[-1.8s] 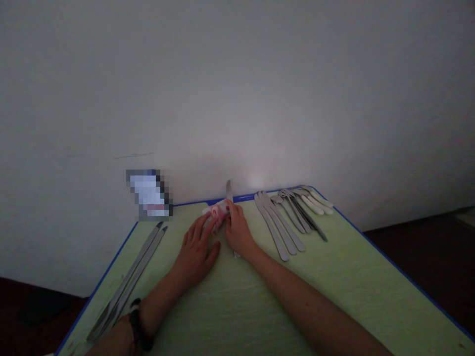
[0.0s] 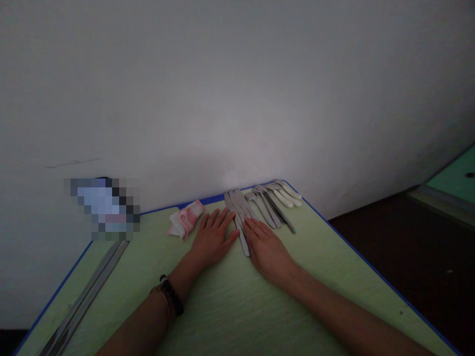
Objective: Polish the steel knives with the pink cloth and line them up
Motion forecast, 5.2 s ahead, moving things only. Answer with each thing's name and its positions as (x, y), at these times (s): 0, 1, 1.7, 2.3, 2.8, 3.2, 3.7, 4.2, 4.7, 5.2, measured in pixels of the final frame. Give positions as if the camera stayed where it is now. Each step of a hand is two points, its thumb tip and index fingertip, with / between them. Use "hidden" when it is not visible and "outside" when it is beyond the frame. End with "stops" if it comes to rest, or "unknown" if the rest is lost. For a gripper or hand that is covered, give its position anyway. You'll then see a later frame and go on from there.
steel table knife: (93, 295) (93, 295) (93, 295) (93, 295) (76, 321) (108, 292) (135, 276) (133, 277) (138, 286) (143, 297)
pink and white cloth: (186, 219) (186, 219) (186, 219) (186, 219) (186, 219) (183, 218) (191, 212) (190, 212) (196, 211) (199, 208)
left hand: (236, 230)/(235, 213) (235, 230)/(235, 214) (233, 229)/(231, 215) (196, 280)/(201, 254) (150, 276)/(141, 255) (149, 287)/(143, 259) (156, 288)/(157, 257) (156, 286)/(158, 257) (153, 287)/(165, 266) (146, 293)/(145, 293)
right hand: (250, 239)/(241, 224) (247, 240)/(238, 227) (246, 239)/(243, 221) (228, 258)/(213, 240) (186, 248)/(181, 219) (188, 248)/(183, 219) (196, 238)/(195, 218) (196, 239)/(196, 219) (201, 232)/(201, 211) (201, 229)/(202, 208)

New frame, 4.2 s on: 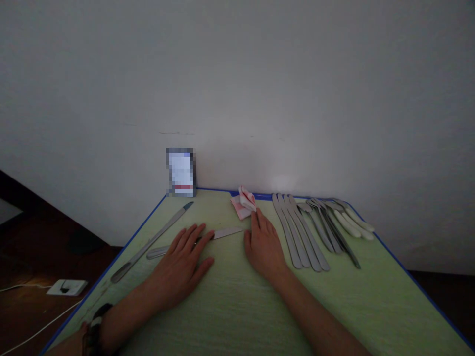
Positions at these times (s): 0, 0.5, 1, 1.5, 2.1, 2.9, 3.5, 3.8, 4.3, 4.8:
steel table knife: (196, 241) (200, 250) (199, 261) (198, 262) (207, 265) (198, 250) (202, 242) (206, 241) stops
pink and white cloth: (243, 203) (249, 204) (253, 202) (250, 204) (260, 194) (259, 198) stops
left hand: (211, 257)/(215, 233) (211, 257)/(219, 243) (204, 259)/(201, 259) (195, 263)/(194, 263) (213, 264)/(216, 237) (180, 261)/(187, 257) (195, 249)/(202, 236) (201, 246)/(208, 239) (205, 240)/(209, 230) (207, 241)/(209, 230)
right hand: (248, 230)/(250, 212) (253, 225)/(255, 206) (255, 223)/(258, 204) (255, 224)/(254, 206) (257, 218)/(266, 197) (254, 216)/(264, 198) (255, 216)/(263, 199) (256, 216)/(264, 198) (256, 218)/(263, 198) (255, 220)/(263, 198)

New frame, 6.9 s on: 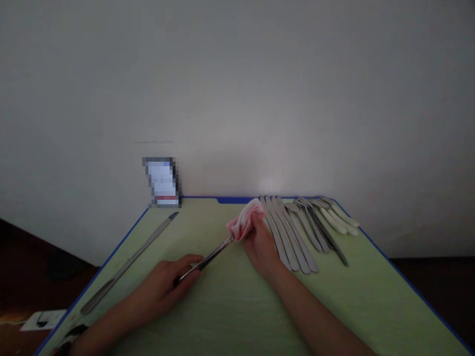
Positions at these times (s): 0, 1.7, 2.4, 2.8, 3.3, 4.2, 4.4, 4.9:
steel table knife: (221, 247) (235, 230) (235, 233) (225, 243) (227, 235) (229, 228) stops
pink and white cloth: (246, 220) hidden (227, 236) (229, 229) (226, 230) (224, 236) stops
left hand: (200, 269)/(204, 267) (218, 267)/(213, 283) (216, 259)/(213, 276) (212, 266)/(198, 297) (214, 259)/(207, 281) (216, 263)/(218, 268) stops

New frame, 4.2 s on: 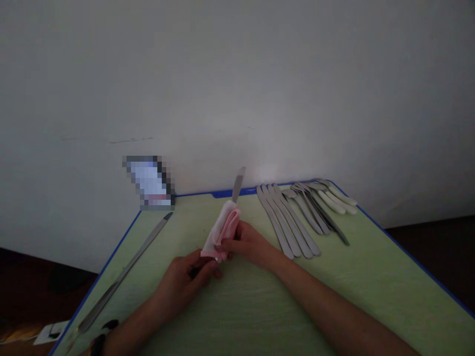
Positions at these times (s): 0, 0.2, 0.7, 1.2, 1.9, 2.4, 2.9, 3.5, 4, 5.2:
steel table knife: (226, 223) (226, 226) (226, 225) (225, 224) (229, 222) (226, 228) (225, 235) (223, 249) (223, 256) (220, 266)
pink and white cloth: (221, 232) (222, 231) (221, 231) (219, 231) (224, 229) (227, 223) (226, 225) (231, 220) (230, 220) (226, 226)
left hand: (216, 261)/(219, 265) (217, 263)/(218, 265) (215, 260)/(216, 264) (215, 259)/(216, 262) (215, 256)/(216, 265) (215, 262)/(213, 272) (214, 265)/(214, 271) (217, 270)/(209, 286) (218, 277)/(207, 292) (216, 281)/(204, 292)
right hand: (215, 247)/(219, 243) (215, 245)/(218, 243) (213, 252)/(215, 240) (212, 253)/(216, 238) (215, 245)/(218, 245) (220, 237)/(223, 236) (226, 223)/(226, 233) (229, 218)/(231, 226) (228, 218)/(229, 226) (222, 226)/(225, 230)

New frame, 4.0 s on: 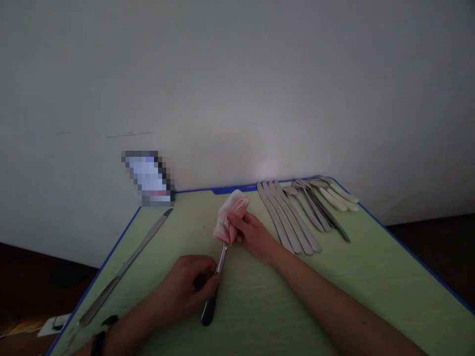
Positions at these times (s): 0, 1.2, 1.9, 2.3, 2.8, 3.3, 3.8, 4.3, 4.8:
steel table knife: (223, 252) (220, 262) (217, 252) (219, 238) (224, 242) (218, 235) (226, 239) (225, 235) (230, 223)
pink and white cloth: (231, 217) (226, 222) (224, 224) (228, 225) (247, 205) (225, 228) (234, 218) (234, 216) (224, 230)
left hand: (218, 273)/(207, 288) (216, 276)/(204, 288) (217, 265)/(213, 275) (209, 246)/(211, 266) (213, 255)/(207, 284) (214, 245)/(214, 264) (216, 263)/(222, 262) (215, 256)/(219, 253) (216, 255)/(214, 266)
right hand: (228, 215)/(229, 222) (222, 222)/(226, 226) (219, 223)/(226, 230) (226, 224)/(225, 229) (250, 196)/(248, 207) (224, 220)/(227, 230) (236, 216)/(228, 225) (232, 214)/(226, 222) (217, 237)/(214, 246)

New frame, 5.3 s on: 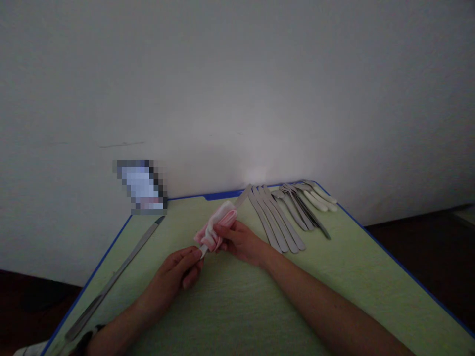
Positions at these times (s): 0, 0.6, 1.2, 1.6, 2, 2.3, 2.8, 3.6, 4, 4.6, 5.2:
steel table knife: (212, 238) (214, 244) (214, 242) (215, 253) (211, 252) (213, 252) (216, 252) (210, 255) (215, 251) (213, 253) (214, 255)
pink and white cloth: (216, 225) (221, 224) (214, 233) (231, 216) (217, 235) (228, 221) (244, 213) (224, 226) (236, 216) (233, 219) hidden
left hand: (203, 248)/(200, 269) (210, 261)/(201, 283) (213, 262)/(201, 284) (213, 271)/(201, 292) (214, 269)/(213, 281) (213, 268)/(203, 287) (213, 271)/(207, 288) (214, 266)/(205, 283) (216, 268)/(207, 285) (214, 267)/(205, 287) (215, 270)/(202, 293)
right hand: (215, 228)/(211, 234) (214, 224)/(217, 233) (207, 236)/(216, 244) (226, 213)/(230, 219) (210, 237)/(215, 240) (223, 218)/(225, 224) (243, 199)/(241, 205) (213, 226)/(219, 234) (237, 201)/(234, 211) (235, 202)/(231, 212) unknown

